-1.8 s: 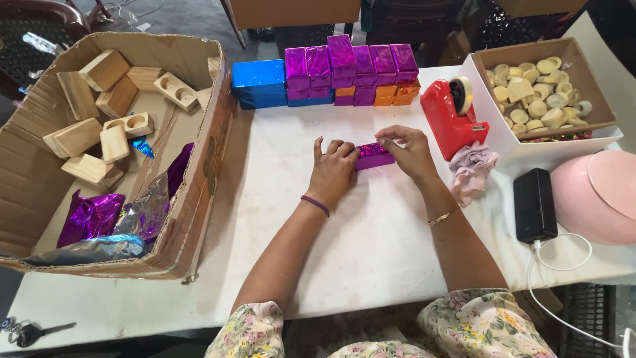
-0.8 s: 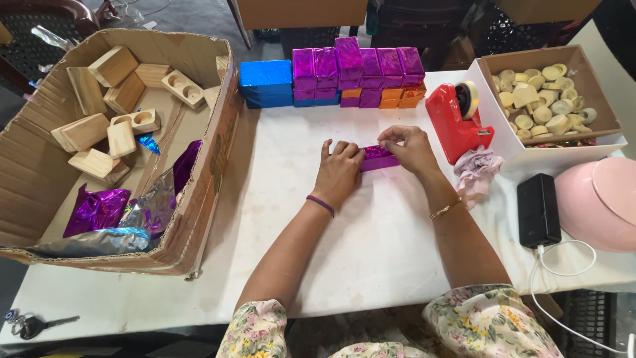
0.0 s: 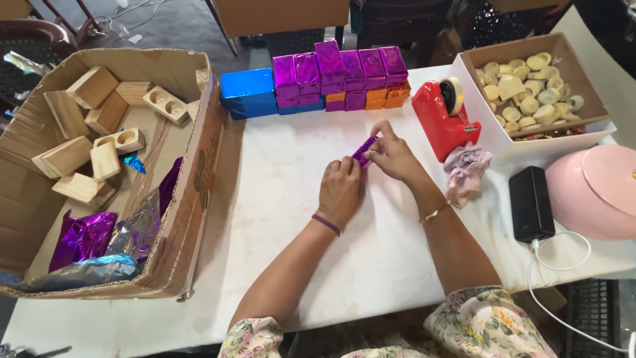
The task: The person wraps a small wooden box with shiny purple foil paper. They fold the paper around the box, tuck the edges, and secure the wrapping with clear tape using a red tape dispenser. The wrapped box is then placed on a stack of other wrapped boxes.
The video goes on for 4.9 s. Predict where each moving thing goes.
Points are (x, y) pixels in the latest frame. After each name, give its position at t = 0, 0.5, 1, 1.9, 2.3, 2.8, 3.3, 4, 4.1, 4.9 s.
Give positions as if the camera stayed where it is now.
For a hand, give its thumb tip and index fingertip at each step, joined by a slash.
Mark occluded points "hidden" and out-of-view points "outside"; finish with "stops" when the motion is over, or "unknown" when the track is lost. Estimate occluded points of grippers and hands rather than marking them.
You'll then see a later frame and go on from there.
small wooden box in purple foil: (362, 156) (356, 158) (360, 158) (366, 154) (377, 138) (388, 151) (382, 153) (384, 159) stops
left hand: (361, 173)/(357, 164) (362, 172)/(355, 166) (363, 174)/(355, 164) (357, 169)/(354, 154) (369, 152)/(358, 138) (369, 143)/(376, 136) (369, 147)/(365, 144) (368, 144)/(365, 146) (367, 144)/(366, 147) (372, 149)/(375, 143)
right hand: (367, 151)/(375, 134) (361, 149)/(366, 132) (362, 156)/(372, 136) (386, 152)/(395, 155) (384, 152)/(395, 124) (387, 162)/(410, 140) (386, 167)/(401, 144) (385, 171)/(387, 146) stops

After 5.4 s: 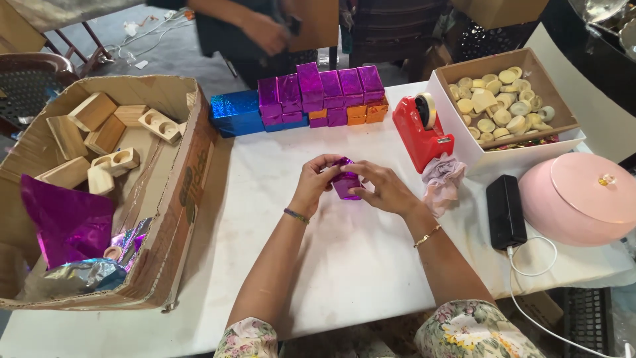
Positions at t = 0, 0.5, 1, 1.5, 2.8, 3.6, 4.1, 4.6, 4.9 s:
small wooden box in purple foil: (346, 180) (350, 182) (353, 181) (348, 181) (354, 168) (356, 172) (346, 171) stops
left hand: (339, 165)/(342, 161) (341, 167)/(346, 162) (355, 184)/(353, 166) (340, 163)/(337, 155) (332, 159)/(343, 145) (343, 163)/(346, 161) (334, 159)/(341, 155) (333, 158)/(338, 155) (337, 159)/(332, 162)
right hand: (350, 191)/(345, 163) (352, 189)/(360, 145) (357, 185)/(357, 160) (352, 188)/(356, 159) (359, 176)/(361, 156) (359, 179)/(371, 155) (348, 183)/(362, 153) (347, 184)/(358, 155) (348, 184)/(363, 157)

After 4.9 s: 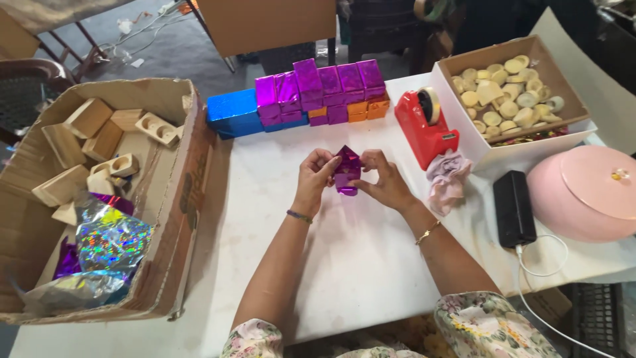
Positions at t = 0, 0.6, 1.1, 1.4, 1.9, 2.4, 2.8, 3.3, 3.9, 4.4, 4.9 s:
right hand: (349, 184)/(364, 155) (354, 181)/(369, 156) (355, 185)/(355, 165) (353, 185)/(351, 163) (353, 190)/(355, 165) (351, 191)/(342, 179) (351, 193)/(340, 172) (353, 188)/(352, 161) (355, 187)/(356, 156) (353, 189)/(350, 164) (357, 186)/(355, 160)

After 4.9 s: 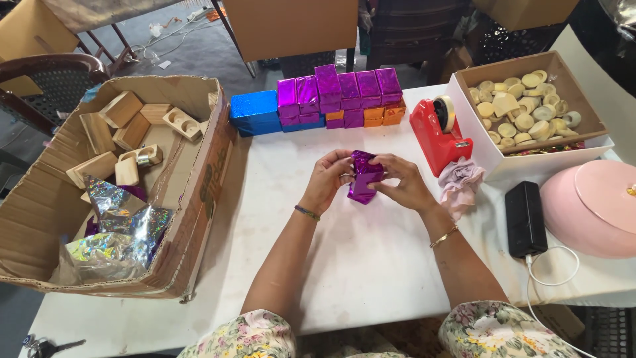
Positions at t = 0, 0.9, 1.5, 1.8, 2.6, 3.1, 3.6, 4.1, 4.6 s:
small wooden box in purple foil: (365, 178) (364, 176) (362, 177) (360, 179) (363, 178) (358, 182) (378, 160) (358, 158) (366, 160)
left hand: (346, 158)/(354, 154) (354, 168)/(355, 161) (352, 164)/(347, 162) (352, 159)/(351, 160) (354, 166)/(350, 162) (353, 161)/(356, 160) (356, 160)/(338, 134) (356, 168)/(361, 158) (343, 161)/(347, 148)
right hand: (370, 186)/(370, 160) (366, 186)/(376, 153) (368, 186)/(363, 174) (363, 189)/(360, 168) (366, 187)/(378, 161) (363, 191)/(362, 167) (373, 172)/(393, 149) (361, 181)/(378, 146) (375, 174)/(392, 137)

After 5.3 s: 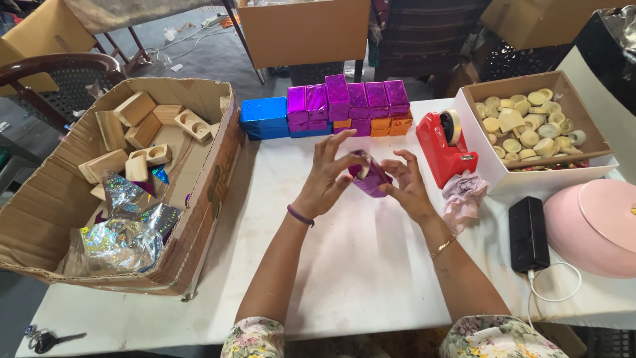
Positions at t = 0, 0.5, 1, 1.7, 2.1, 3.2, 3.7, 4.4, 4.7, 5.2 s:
small wooden box in purple foil: (369, 175) (370, 165) (360, 170) (362, 176) (362, 176) (360, 176) (364, 175) (361, 181) (367, 185) (376, 187)
left hand: (354, 176)/(363, 165) (359, 164)/(348, 138) (353, 164)/(355, 169) (360, 168)/(366, 169) (355, 168)/(362, 170) (354, 167)/(360, 169) (360, 171)/(365, 164) (358, 168)/(360, 165) (369, 177)/(365, 172) (376, 180)/(376, 168)
right hand: (379, 188)/(394, 152) (381, 181)/(398, 151) (367, 185)/(384, 162) (364, 192)/(377, 166) (364, 192)/(375, 169) (363, 195)/(366, 171) (367, 192)/(370, 166) (367, 188)/(375, 162) (375, 179)/(378, 163) (388, 169)/(398, 153)

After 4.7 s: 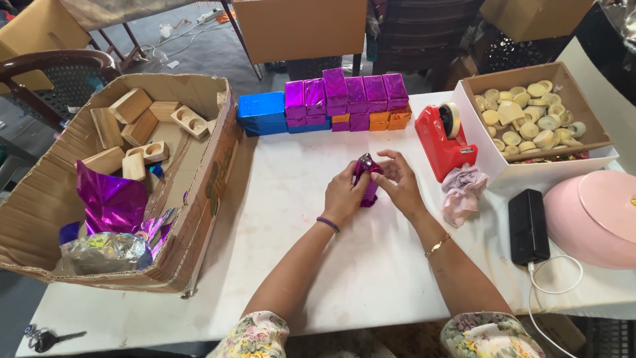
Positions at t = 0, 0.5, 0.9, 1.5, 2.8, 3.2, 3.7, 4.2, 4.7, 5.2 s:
left hand: (367, 172)/(364, 167) (375, 176)/(375, 163) (378, 179)/(378, 164) (372, 173)/(365, 148) (361, 160)/(367, 154) (368, 170)/(367, 160) (360, 178)/(361, 176) (368, 189)/(370, 175) (362, 185)/(366, 178) (364, 181)/(367, 171)
right hand: (374, 175)/(377, 158) (386, 164)/(397, 148) (388, 163)/(404, 141) (378, 173)/(384, 154) (369, 180)/(378, 160) (369, 181)/(377, 161) (367, 183)/(368, 174) (372, 181)/(372, 176) (371, 186)/(368, 172) (374, 179)/(372, 171)

